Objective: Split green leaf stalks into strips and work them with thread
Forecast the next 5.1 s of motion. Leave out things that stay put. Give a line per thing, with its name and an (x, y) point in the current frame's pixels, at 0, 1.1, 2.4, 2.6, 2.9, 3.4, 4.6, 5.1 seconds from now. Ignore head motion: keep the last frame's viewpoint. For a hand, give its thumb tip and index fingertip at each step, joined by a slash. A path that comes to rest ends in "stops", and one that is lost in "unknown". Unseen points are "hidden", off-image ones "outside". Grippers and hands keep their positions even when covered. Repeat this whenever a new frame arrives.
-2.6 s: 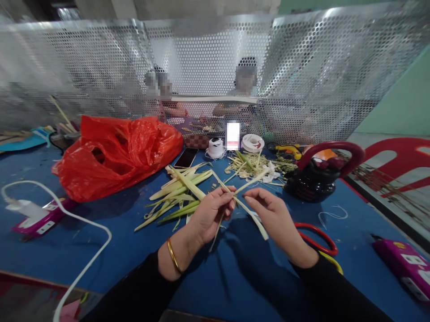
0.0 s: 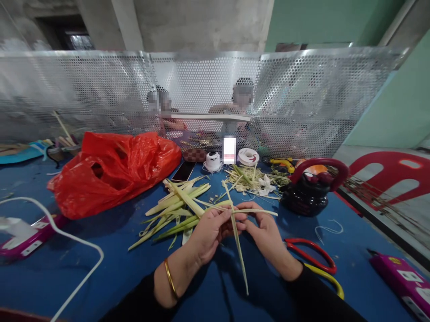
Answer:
pale green woven leaf strips: (233, 212) (237, 220) (236, 221) (235, 219) (231, 215) (232, 217) (233, 228) (233, 217)
left hand: (235, 209)/(238, 210) (243, 217)/(238, 219) (236, 215)/(240, 220) (237, 217)/(237, 216) (236, 213)/(233, 213) (238, 217)/(231, 212) (248, 253)/(251, 254) (235, 210)/(236, 215)
right hand: (243, 219)/(237, 213) (244, 208)/(246, 224) (250, 206)/(245, 206) (243, 211)/(239, 216) (242, 214)/(239, 219) (231, 225)/(237, 238) (237, 224)/(237, 231) (241, 213)/(242, 220)

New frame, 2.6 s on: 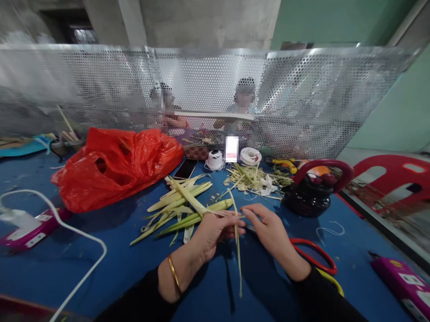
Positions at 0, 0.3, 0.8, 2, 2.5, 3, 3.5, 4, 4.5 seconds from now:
pale green woven leaf strips: (237, 217) (233, 214) (234, 215) (235, 226) (235, 215) (232, 214) (229, 210) (232, 214) (234, 211)
left hand: (239, 215)/(239, 215) (238, 211)/(234, 211) (240, 215)/(233, 210) (249, 252)/(253, 252) (237, 209)/(238, 213) (234, 212)/(234, 211) (229, 207)/(232, 210) (236, 212)/(233, 208) (238, 211)/(238, 206)
right hand: (245, 210)/(240, 214) (244, 213)/(241, 217) (233, 223)/(239, 236) (239, 222)/(239, 229) (243, 212)/(244, 219) (244, 213)/(242, 220) (249, 208)/(244, 209) (232, 227)/(237, 241) (251, 204)/(246, 210)

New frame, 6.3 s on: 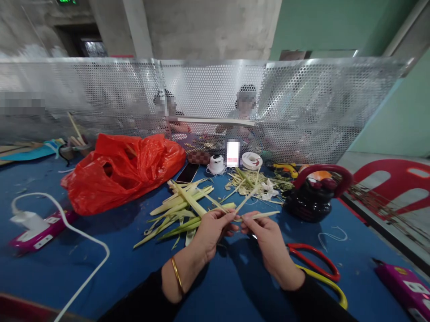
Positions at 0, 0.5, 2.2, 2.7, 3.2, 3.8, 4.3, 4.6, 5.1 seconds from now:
pale green woven leaf strips: (236, 216) (236, 220) (231, 220) (234, 224) (236, 225) (228, 214) (242, 227) (242, 233) (235, 223)
left hand: (237, 213)/(236, 213) (240, 213)/(240, 218) (240, 219)/(237, 221) (240, 219)/(240, 220) (240, 221)/(243, 221) (226, 208)/(230, 208) (249, 226)/(247, 232) (250, 235)/(248, 239) (239, 221)/(238, 223)
right hand: (240, 217)/(242, 222) (250, 207)/(248, 207) (222, 247)/(216, 240) (236, 227)/(234, 234) (239, 220)/(242, 225) (238, 230)/(231, 221) (248, 215)/(244, 221) (244, 218)/(247, 228) (244, 225)/(236, 220)

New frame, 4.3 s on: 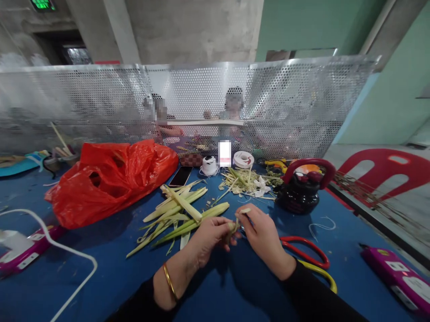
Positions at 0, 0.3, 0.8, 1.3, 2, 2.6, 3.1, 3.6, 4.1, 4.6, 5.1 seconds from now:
pale green woven leaf strips: (234, 226) (235, 232) (227, 223) (227, 224) (233, 222) (233, 216) (232, 218) (232, 218) (231, 219) (232, 220) (233, 226)
left hand: (240, 225)/(239, 230) (242, 233)/(241, 238) (231, 221)/(231, 223) (233, 227)/(233, 226) (239, 226)/(238, 223) (234, 223)/(232, 219) (230, 220)/(236, 218) (228, 220)/(235, 219) (228, 219)/(233, 220) (234, 222)/(237, 224) (241, 228)/(241, 232)
right hand: (240, 214)/(237, 220) (236, 217)/(240, 227) (235, 224)/(228, 220) (231, 230)/(219, 224) (235, 222)/(229, 216) (246, 203)/(244, 206) (240, 214)/(235, 216) (243, 216)/(237, 220) (242, 218)/(234, 221) (238, 217)/(228, 211) (235, 219)/(232, 225)

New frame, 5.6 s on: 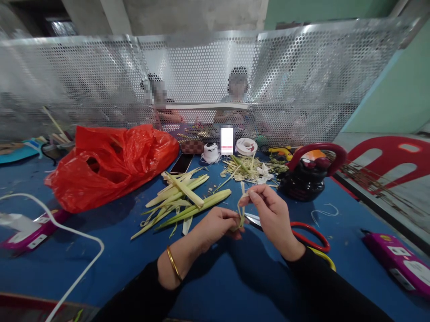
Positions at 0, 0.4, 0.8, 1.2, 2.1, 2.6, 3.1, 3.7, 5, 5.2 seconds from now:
pale green woven leaf strips: (241, 220) (239, 217) (237, 212) (240, 212) (240, 214) (241, 214) (241, 214) (239, 210) (232, 206) (234, 206)
left hand: (243, 225)/(247, 228) (244, 211)/(246, 223) (239, 203)/(242, 215) (241, 203)/(241, 222) (242, 206)/(240, 218) (243, 207)/(239, 219) (244, 208)/(237, 221) (243, 211)/(240, 215) (242, 203)/(234, 210) (243, 206)/(235, 211)
right hand: (250, 192)/(248, 197) (240, 199)/(239, 202) (239, 196)/(237, 208) (247, 196)/(246, 209) (245, 195)/(238, 201) (247, 194)/(240, 200) (247, 195)/(241, 202) (243, 195)/(242, 204) (238, 205)/(239, 214) (240, 204)/(243, 215)

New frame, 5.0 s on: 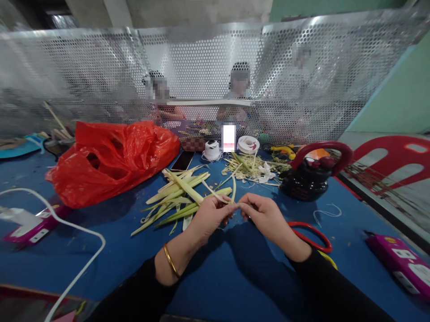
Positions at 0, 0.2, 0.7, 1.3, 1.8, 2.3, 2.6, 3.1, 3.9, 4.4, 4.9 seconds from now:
pale green woven leaf strips: (233, 205) (235, 205) (236, 203) (241, 214) (233, 197) (232, 200) (230, 199) (232, 202) (231, 201) stops
left hand: (243, 201)/(235, 208) (244, 205)/(236, 210) (239, 202)/(235, 211) (248, 213)/(243, 223) (236, 199)/(235, 194) (236, 200)/(235, 198) (236, 200)/(235, 195) (238, 201)/(238, 200) (235, 200)/(235, 197) (234, 200)/(236, 198) (231, 196)/(236, 195)
right hand: (239, 203)/(240, 213) (241, 203)/(244, 214) (241, 201)/(244, 212) (239, 201)/(244, 211) (238, 202)/(238, 207) (231, 212)/(239, 225) (233, 205)/(235, 215) (241, 201)/(240, 207) (239, 203)/(235, 208) (241, 203)/(231, 203) (241, 199)/(234, 193)

